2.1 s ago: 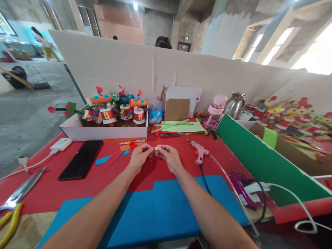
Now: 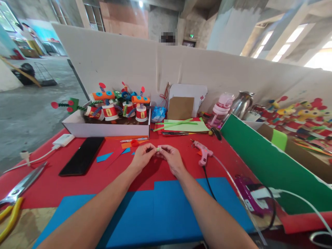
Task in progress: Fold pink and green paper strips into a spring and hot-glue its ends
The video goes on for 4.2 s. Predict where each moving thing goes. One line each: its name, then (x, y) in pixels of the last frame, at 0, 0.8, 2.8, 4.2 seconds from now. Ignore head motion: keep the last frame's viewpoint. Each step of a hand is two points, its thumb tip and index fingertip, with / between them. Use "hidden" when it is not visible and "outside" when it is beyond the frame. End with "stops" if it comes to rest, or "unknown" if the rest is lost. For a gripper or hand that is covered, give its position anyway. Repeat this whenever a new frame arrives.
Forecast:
pink hot glue gun: (203, 150) (203, 150) hidden (185, 153)

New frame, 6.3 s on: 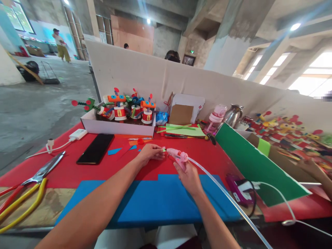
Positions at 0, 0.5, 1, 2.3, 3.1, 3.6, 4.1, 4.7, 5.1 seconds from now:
pink hot glue gun: (179, 156) (179, 156) (179, 156) (179, 157) (178, 157) (178, 157) (178, 157) (182, 156) (186, 154)
right hand: (174, 162)/(174, 160) (174, 162)/(174, 160) (174, 162)/(174, 160) (174, 162)/(172, 156) (174, 162)/(172, 157) (174, 162)/(172, 156) (174, 162)/(173, 157) (177, 161)/(177, 162) (181, 157)/(180, 160)

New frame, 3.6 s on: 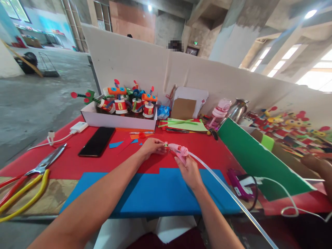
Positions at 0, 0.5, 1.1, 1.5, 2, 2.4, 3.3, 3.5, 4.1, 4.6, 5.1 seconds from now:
folded pink and green paper spring: (166, 144) (166, 144) (166, 144) (166, 141) (165, 139) (162, 138) (163, 141) stops
pink hot glue gun: (181, 151) (181, 151) (184, 150) (188, 148) (194, 144) (194, 147) stops
left hand: (169, 144)/(166, 146) (168, 144)/(166, 145) (168, 144)/(166, 145) (167, 142)/(165, 142) (166, 140)/(165, 140) (164, 137)/(162, 138) (166, 141)/(164, 141) (167, 141)/(163, 142) (166, 142)/(164, 140) (164, 142)/(165, 141) (161, 142)/(167, 143)
right hand: (176, 156)/(174, 150) (177, 156)/(175, 152) (179, 155)/(179, 156) (183, 151)/(182, 154) (190, 148)/(196, 152) (168, 136)/(168, 136) (164, 141)/(165, 140) (164, 141)/(165, 139) (164, 141)/(163, 140) (164, 142)/(163, 141) (165, 142)/(165, 142)

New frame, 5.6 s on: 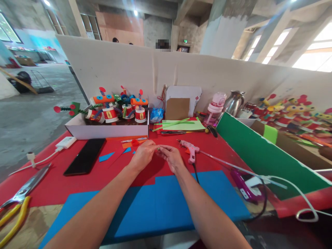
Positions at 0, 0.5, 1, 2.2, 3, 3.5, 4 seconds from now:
left hand: (154, 148)/(162, 149) (156, 147)/(163, 147) (158, 143)/(158, 145) (159, 146)/(158, 146) (158, 146)/(157, 143) (159, 147)/(156, 147) (158, 145)/(155, 147)

